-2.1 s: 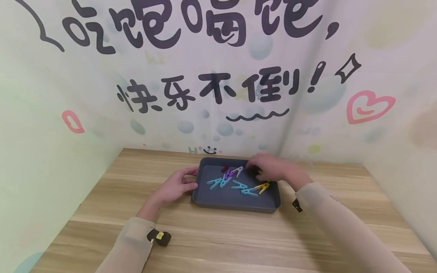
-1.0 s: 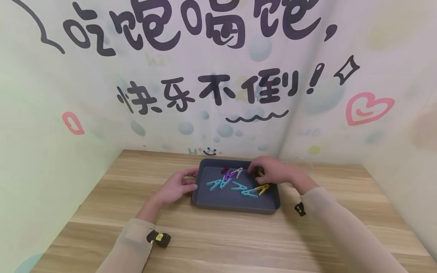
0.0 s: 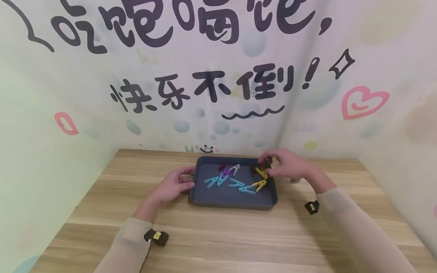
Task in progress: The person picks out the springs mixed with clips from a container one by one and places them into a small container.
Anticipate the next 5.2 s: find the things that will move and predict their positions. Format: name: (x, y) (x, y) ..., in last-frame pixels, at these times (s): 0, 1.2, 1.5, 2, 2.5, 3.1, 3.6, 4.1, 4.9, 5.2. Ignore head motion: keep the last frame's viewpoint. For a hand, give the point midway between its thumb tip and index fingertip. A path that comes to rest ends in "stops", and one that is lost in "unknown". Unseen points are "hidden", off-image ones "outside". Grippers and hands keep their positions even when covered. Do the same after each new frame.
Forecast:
small brown spring: (262, 165) (294, 159) (299, 159) (300, 158) hidden hidden hidden hidden hidden hidden
right hand: (262, 167) (292, 160) (297, 159) (298, 157) (296, 151) (280, 152) (263, 159) (253, 165) (251, 170) (252, 171)

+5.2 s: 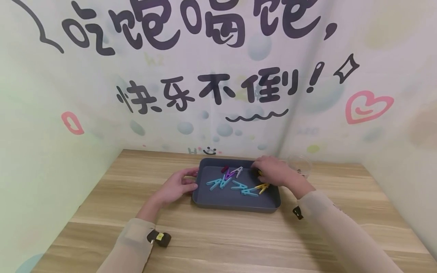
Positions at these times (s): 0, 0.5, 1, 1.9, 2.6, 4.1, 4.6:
small dark red-brown spring: hidden hidden (257, 173) (259, 172) (272, 165) hidden hidden
right hand: (255, 173) (254, 176) (257, 178) (258, 174) (272, 168) (296, 158) (289, 156)

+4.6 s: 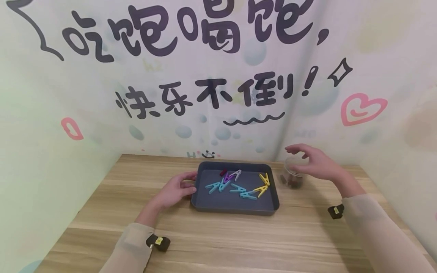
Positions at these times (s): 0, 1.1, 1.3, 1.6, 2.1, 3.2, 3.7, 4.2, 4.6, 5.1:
small dark red spring: (223, 173) (223, 173) (223, 173) (223, 173) (222, 171) (222, 172) (222, 173) (230, 170) (239, 166) (253, 162)
right hand: (286, 158) (239, 159) (232, 160) (224, 164) (220, 172) (221, 176) (222, 175) (230, 172) (239, 168) (252, 164)

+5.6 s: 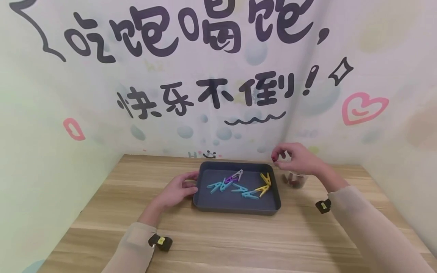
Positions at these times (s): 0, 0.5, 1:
small dark red spring: (274, 159) (295, 159) hidden
right hand: (274, 161) (293, 161) (298, 162)

